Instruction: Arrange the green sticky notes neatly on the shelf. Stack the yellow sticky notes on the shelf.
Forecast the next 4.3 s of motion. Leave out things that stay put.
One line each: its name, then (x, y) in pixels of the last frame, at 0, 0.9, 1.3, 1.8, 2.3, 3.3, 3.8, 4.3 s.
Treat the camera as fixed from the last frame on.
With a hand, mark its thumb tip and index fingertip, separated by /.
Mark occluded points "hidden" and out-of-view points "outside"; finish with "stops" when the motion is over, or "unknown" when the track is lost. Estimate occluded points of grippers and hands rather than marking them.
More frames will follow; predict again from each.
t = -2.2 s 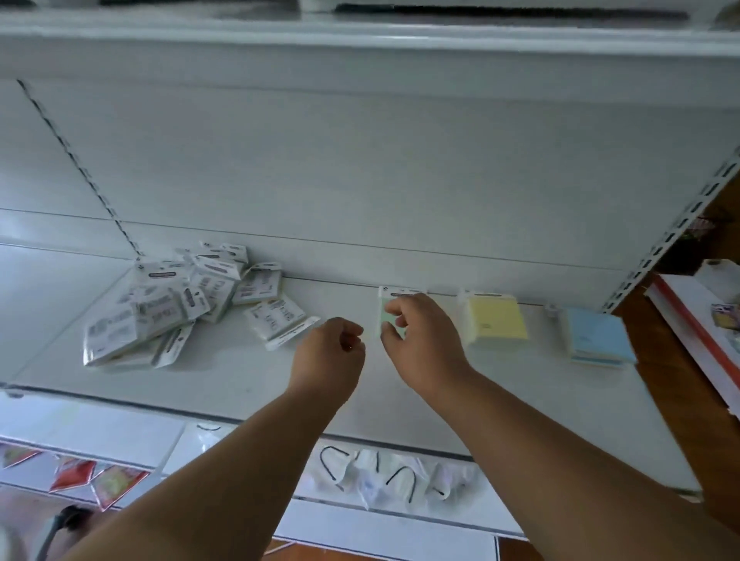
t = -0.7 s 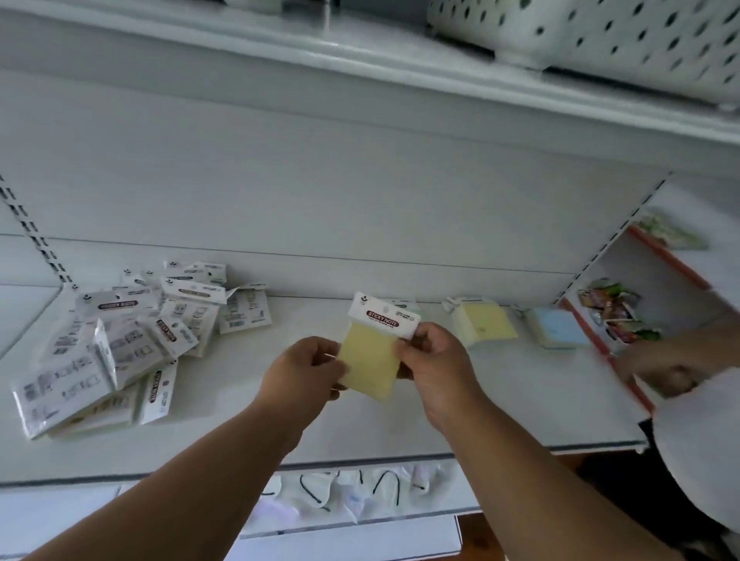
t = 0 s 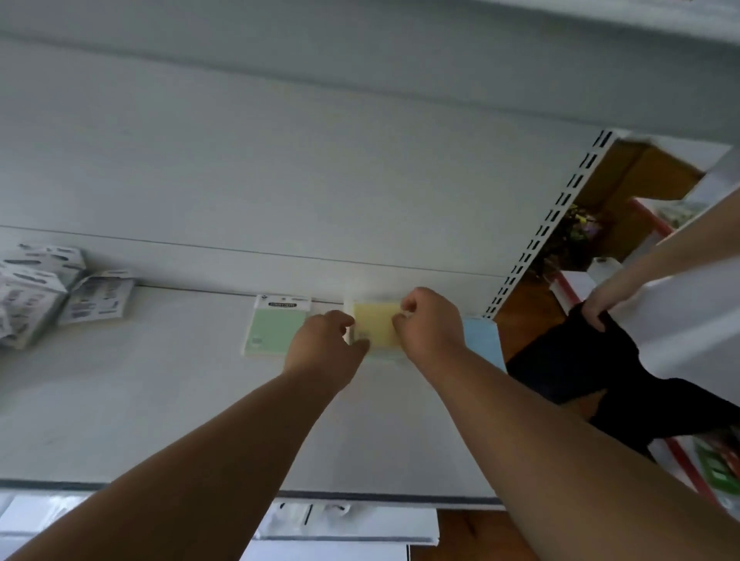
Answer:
yellow sticky note pack: outside outside outside outside outside (328, 422) (373, 324) (376, 326)
left hand: (365, 336)/(349, 316) (227, 373)/(229, 340) outside outside outside (281, 413)/(285, 378) (344, 309)/(341, 288) (351, 306)/(346, 302)
right hand: (399, 316)/(401, 306) (246, 328)/(253, 309) outside outside outside (361, 407)/(367, 387) (404, 313)/(407, 296) (408, 308)/(408, 315)

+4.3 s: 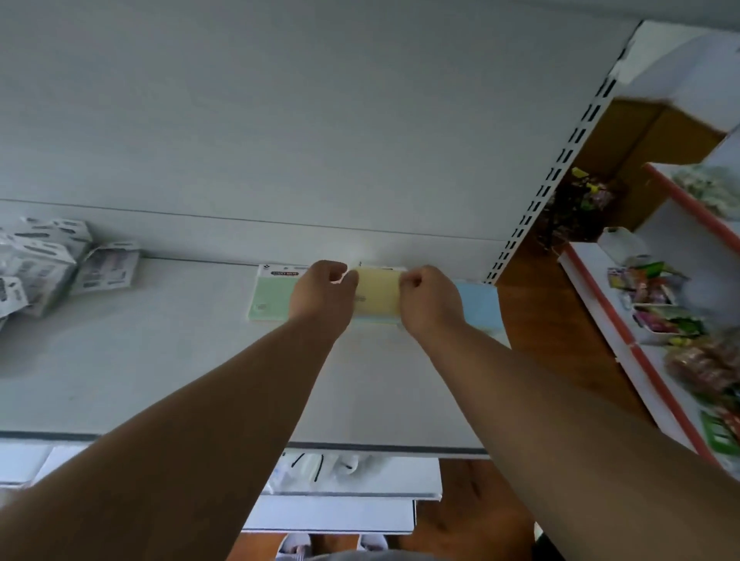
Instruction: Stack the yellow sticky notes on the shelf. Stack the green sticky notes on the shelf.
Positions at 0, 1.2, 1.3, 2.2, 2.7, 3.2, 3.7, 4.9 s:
green sticky note pack: hidden outside outside outside (34, 340) (257, 299) (275, 291) (279, 293)
left hand: (351, 271)/(347, 268) outside outside outside outside (231, 307)/(228, 296) (246, 307)/(251, 283) (54, 331)/(75, 305)
right hand: (408, 272)/(409, 280) outside outside outside (49, 324)/(58, 323) (277, 299)/(280, 309) (282, 317)/(296, 306) (83, 301)/(105, 279)

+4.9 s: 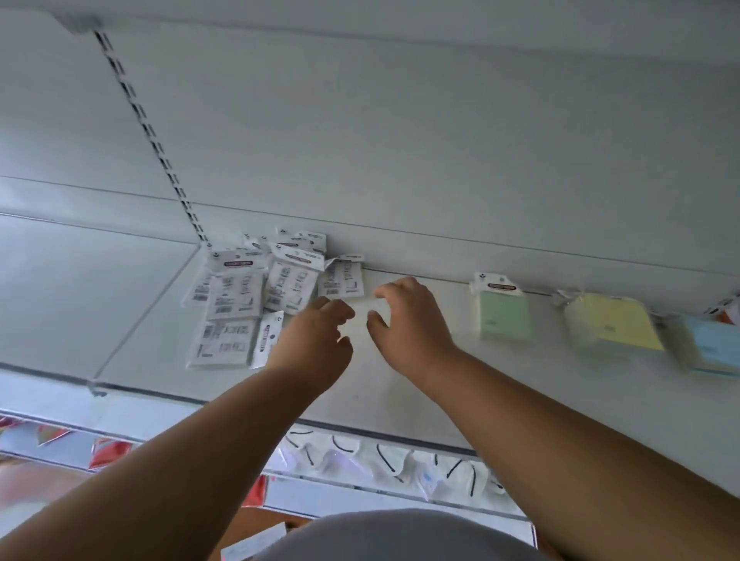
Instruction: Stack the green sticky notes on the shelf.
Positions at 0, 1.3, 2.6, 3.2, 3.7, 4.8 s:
green sticky note pack: (235, 291) (286, 312) (495, 312) (495, 313) (501, 312) (510, 310)
left hand: (342, 336)/(353, 314) (252, 330)/(265, 310) (480, 323)/(474, 327) (480, 318)/(473, 318) (480, 330)/(478, 297) (243, 343)/(251, 317)
right hand: (370, 311)/(375, 291) (291, 326)/(290, 327) (510, 332)/(511, 328) (512, 296)/(507, 283) (513, 333)/(524, 318) (268, 323)/(282, 297)

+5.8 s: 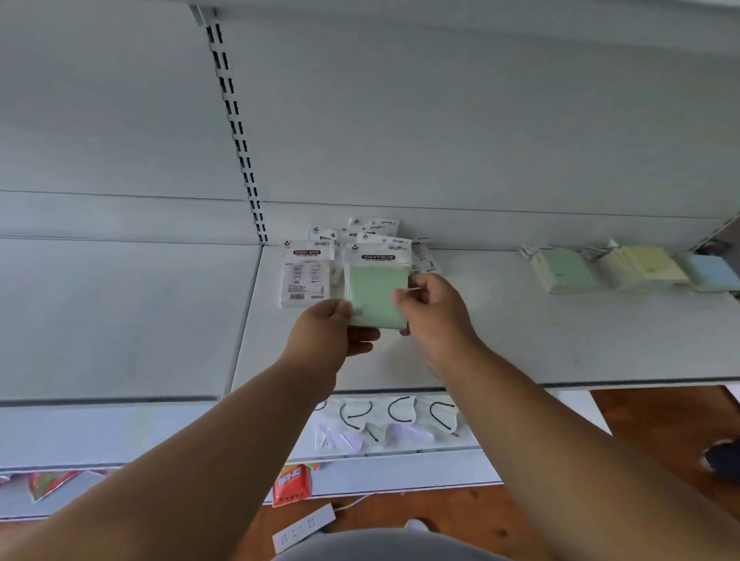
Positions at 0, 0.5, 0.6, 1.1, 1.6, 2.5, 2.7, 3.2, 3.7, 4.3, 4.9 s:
green sticky note pack: (377, 295) (503, 289) (530, 278) (569, 263) (572, 262) (569, 264) (569, 264) (569, 264) (569, 264) hidden hidden
green sticky note pack: (378, 273) (378, 273) (378, 273) (378, 273) (378, 273) (369, 266) (366, 266) (357, 268) (500, 284) (583, 260) (593, 259)
left hand: (342, 306)/(360, 309) (477, 296)/(476, 291) (508, 288)/(505, 280) (561, 273)/(541, 267) (561, 273)/(569, 277) (356, 308)/(347, 279) (353, 304)/(350, 277) (346, 294)/(361, 275) (479, 304)/(475, 255) (568, 282)/(544, 242) (560, 285)/(550, 273)
right hand: (395, 290)/(398, 286) (524, 294)/(519, 288) (551, 279)/(555, 274) (592, 271)/(592, 278) (593, 270)/(589, 273) (377, 281)/(387, 273) (369, 278)/(375, 274) (384, 265)/(390, 264) (508, 273)/(515, 268) (582, 255)/(585, 247) (579, 279)/(576, 268)

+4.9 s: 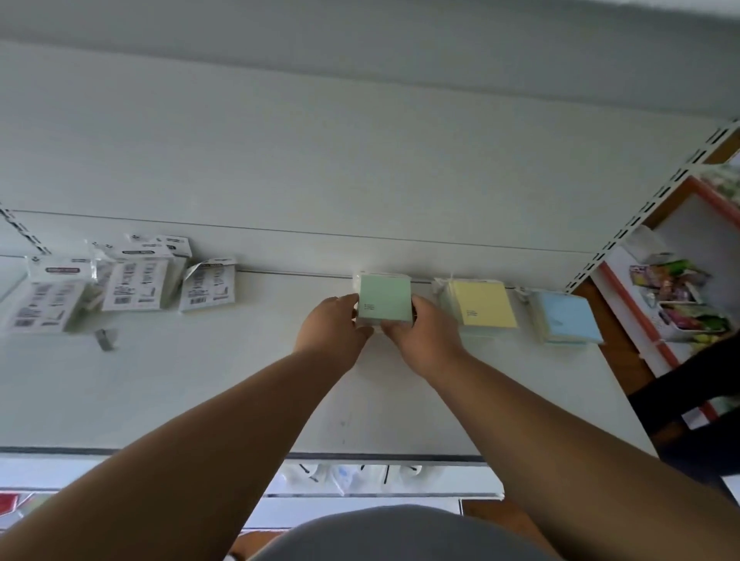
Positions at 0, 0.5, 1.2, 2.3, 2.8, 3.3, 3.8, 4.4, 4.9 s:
green sticky note pack: (384, 297) (384, 297) (325, 299) (325, 299) hidden hidden hidden hidden hidden
green sticky note pack: (136, 283) (136, 283) (136, 283) (197, 309) (374, 285) (385, 296) (382, 292) stops
left hand: (366, 325)/(364, 309) (362, 327)/(352, 292) (104, 337)/(111, 300) (152, 328)/(165, 315) (351, 290)/(339, 265) (362, 326)/(358, 293) (372, 312)/(359, 280) (376, 319)/(370, 295) (359, 314)/(356, 301)
right hand: (381, 319)/(391, 305) (390, 324)/(410, 294) (133, 323)/(155, 290) (201, 310)/(211, 307) (390, 285)/(401, 276) (397, 307)/(398, 302) (390, 300)/(394, 293) (382, 313)/(398, 288) (393, 317)/(394, 311)

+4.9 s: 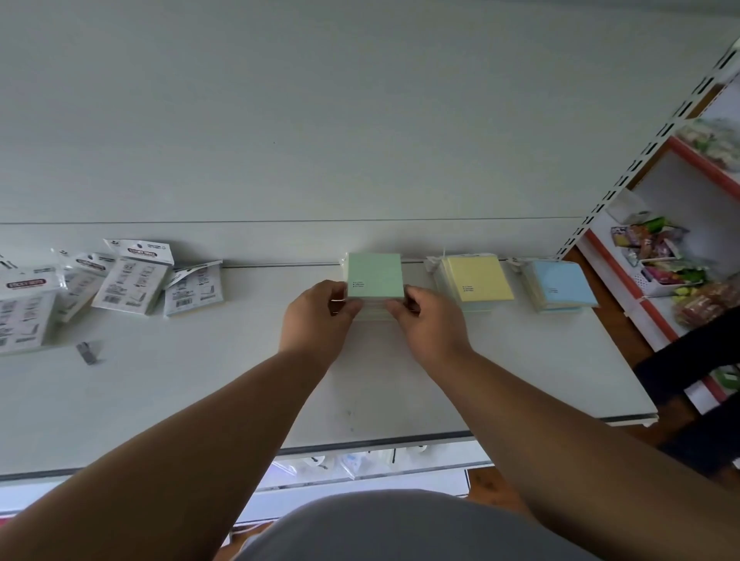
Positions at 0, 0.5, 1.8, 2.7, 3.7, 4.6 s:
green sticky note pack: (375, 275) (376, 272) (311, 280) (311, 280) hidden hidden
green sticky note pack: (132, 283) (132, 283) (120, 278) (145, 317) (373, 272) (374, 270)
left hand: (354, 300)/(350, 288) (356, 303)/(348, 287) (79, 336)/(83, 297) (97, 335)/(105, 335) (344, 281)/(345, 268) (346, 313)/(361, 291)
right hand: (389, 300)/(389, 294) (394, 302)/(393, 301) (120, 311)/(135, 297) (164, 335)/(178, 304) (404, 266)/(402, 277) (407, 316)/(399, 314)

